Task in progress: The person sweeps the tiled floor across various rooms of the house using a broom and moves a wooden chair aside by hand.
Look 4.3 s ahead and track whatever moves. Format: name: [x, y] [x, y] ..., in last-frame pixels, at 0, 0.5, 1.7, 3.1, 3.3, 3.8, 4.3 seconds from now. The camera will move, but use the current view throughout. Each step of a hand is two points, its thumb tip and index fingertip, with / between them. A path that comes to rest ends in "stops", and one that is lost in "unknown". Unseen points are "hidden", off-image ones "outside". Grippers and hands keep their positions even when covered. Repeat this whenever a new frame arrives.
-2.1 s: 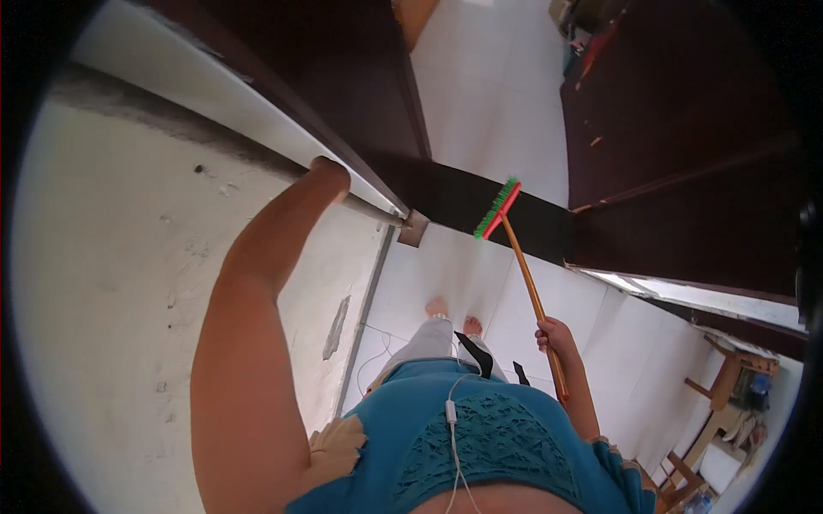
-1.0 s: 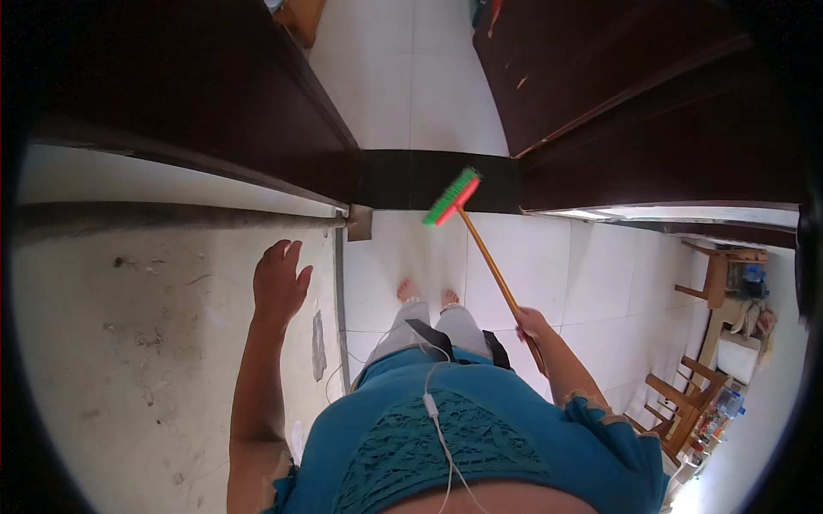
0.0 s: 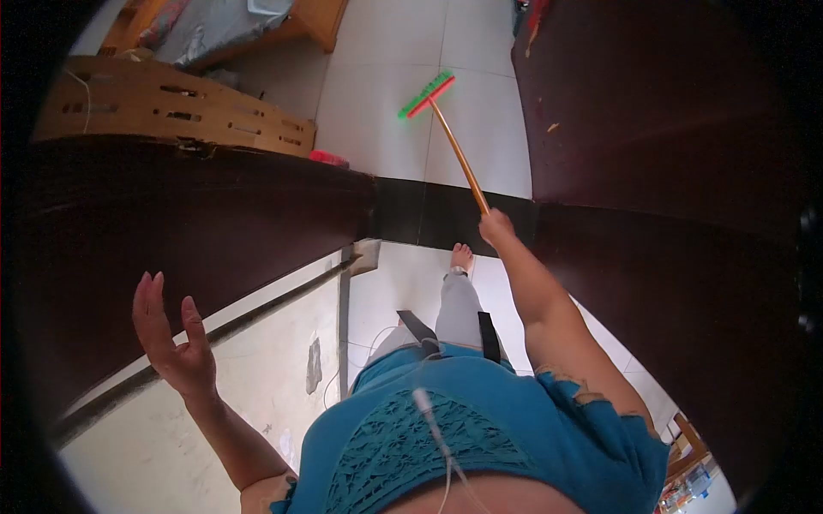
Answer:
green and red broom with orange handle: [458, 153] [492, 228] [384, 47] outside outside outside outside
left hand: [181, 301]/[161, 278] [166, 309]/[176, 302] [258, 23]/[262, 30] [245, 19]/[248, 21] [245, 0]/[247, 3] outside outside
right hand: [485, 219]/[489, 222] [542, 330]/[548, 338] [465, 68]/[479, 73] outside outside outside outside

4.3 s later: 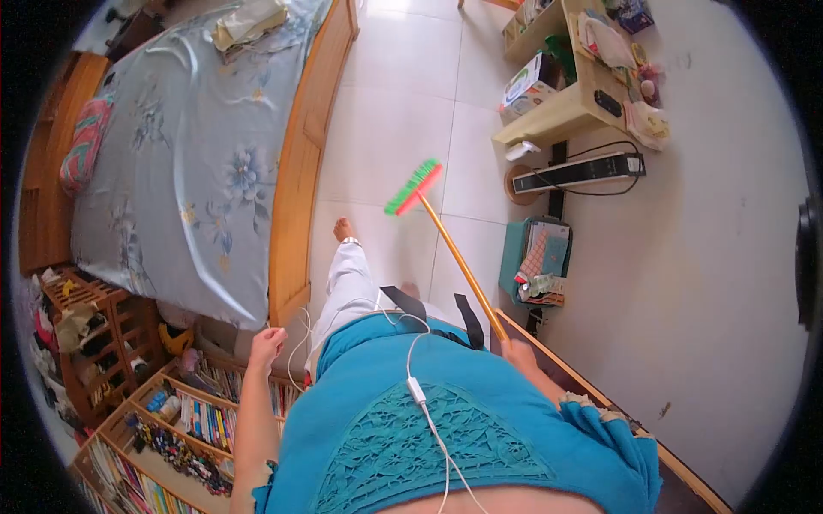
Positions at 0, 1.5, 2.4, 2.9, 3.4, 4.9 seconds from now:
green and red broom with orange handle: [459, 260] [420, 41] [443, 10] outside outside outside
left hand: [284, 331]/[286, 336] [290, 41]/[289, 47] outside outside outside outside
right hand: [505, 344]/[508, 350] [455, 77]/[459, 87] [463, 30]/[469, 46] outside outside/[508, 1] outside

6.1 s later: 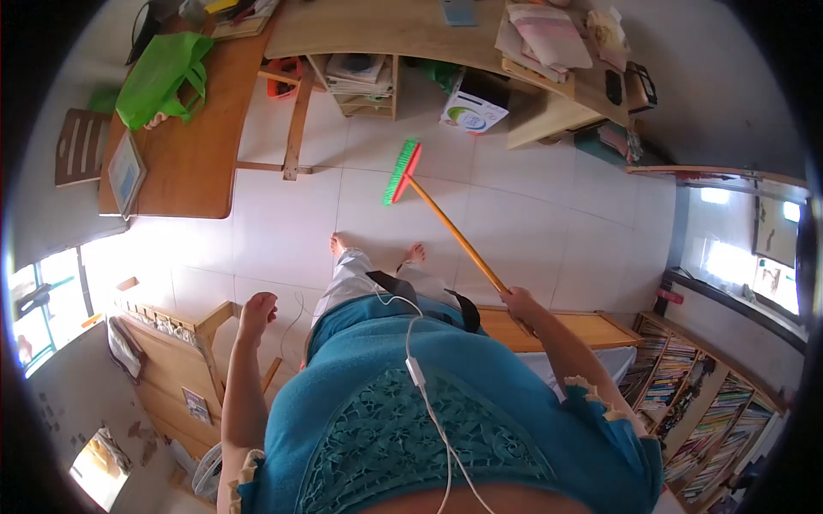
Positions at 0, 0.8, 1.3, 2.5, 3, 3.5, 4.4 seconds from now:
green and red broom with orange handle: [454, 231] [458, 183] [375, 227] [563, 182] [594, 225] [597, 269] [561, 178]
left hand: [273, 298]/[276, 301] [274, 327]/[278, 328] [252, 320]/[255, 322] [374, 238]/[373, 241] [453, 199]/[449, 203] [472, 179]/[468, 182] [420, 222]/[415, 226]
right hand: [501, 292]/[504, 301] [484, 228]/[485, 235] [429, 285]/[436, 285] [587, 241]/[589, 233] [621, 294]/[621, 284] [611, 334]/[610, 333] [575, 234]/[575, 237]

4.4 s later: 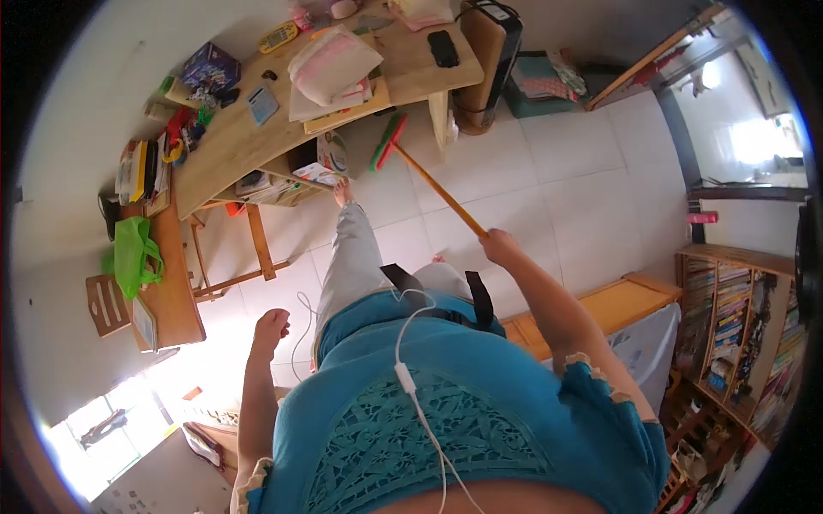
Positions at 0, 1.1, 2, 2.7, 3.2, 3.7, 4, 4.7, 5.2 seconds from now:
green and red broom with orange handle: [437, 188] [371, 213] [460, 305] [459, 321] [589, 277] [578, 257] [552, 288] [409, 343] [570, 223]
left hand: [285, 315]/[289, 317] [242, 377]/[244, 379] [272, 359]/[275, 360] [335, 344]/[335, 344] [358, 331]/[358, 331] [367, 235]/[368, 238] [391, 146]/[391, 150] [446, 138]/[443, 142] [424, 113]/[421, 118]
right hand: [483, 240]/[490, 240] [384, 265]/[388, 274] [522, 366]/[526, 365] [517, 355]/[516, 355] [634, 344]/[637, 344] [617, 322]/[620, 329] [530, 390]/[528, 397] [420, 364]/[419, 369] [577, 230]/[578, 237]

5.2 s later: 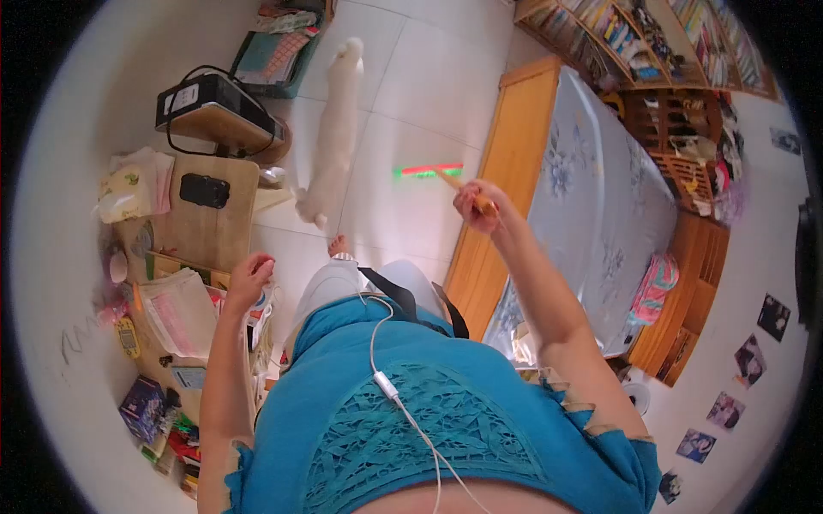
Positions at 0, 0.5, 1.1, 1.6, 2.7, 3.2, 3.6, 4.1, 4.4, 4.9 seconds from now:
green and red broom with orange handle: [454, 184] [520, 143] [487, 123] [503, 67] [485, 24] [512, 20] [473, 8] outside outside outside
left hand: [271, 263]/[273, 264] [325, 230]/[325, 231] [422, 225]/[419, 227] [397, 256]/[396, 257] [489, 166]/[488, 170] [487, 199]/[486, 202] [482, 149]/[481, 154] [478, 21]/[477, 27] outside outside
right hand: [465, 183]/[472, 188] [534, 174]/[541, 179] [562, 146]/[565, 144] [575, 88]/[579, 88] [560, 31]/[561, 32] [571, 18]/[572, 18] [530, 0]/[531, 1] outside outside [558, 7]/[560, 10]

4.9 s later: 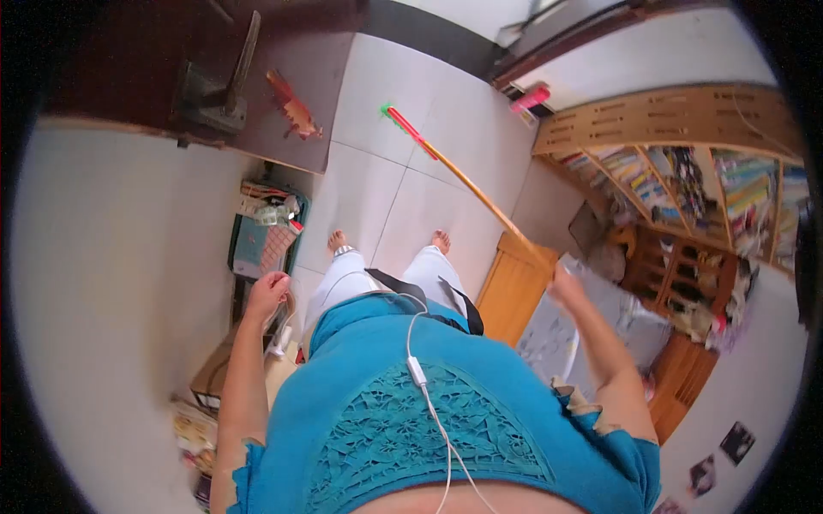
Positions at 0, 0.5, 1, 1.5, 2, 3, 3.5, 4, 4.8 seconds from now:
green and red broom with orange handle: [478, 194] [457, 360] [423, 203] [558, 225] [554, 168] [485, 41] [501, 9] [510, 38] [502, 26]
left hand: [287, 279]/[289, 280] [283, 243]/[285, 244] [259, 241]/[260, 242] [316, 225]/[315, 227] [375, 198]/[374, 200] [339, 130]/[340, 135] [382, 136]/[381, 140] [480, 172]/[479, 175] [533, 208]/[534, 209]
right hand: [549, 279]/[552, 277] [467, 387]/[474, 395] [396, 212]/[398, 217] [545, 254]/[550, 260] [536, 187]/[541, 191] [482, 62]/[490, 64] [505, 20]/[511, 20] [582, 63]/[589, 68] outside

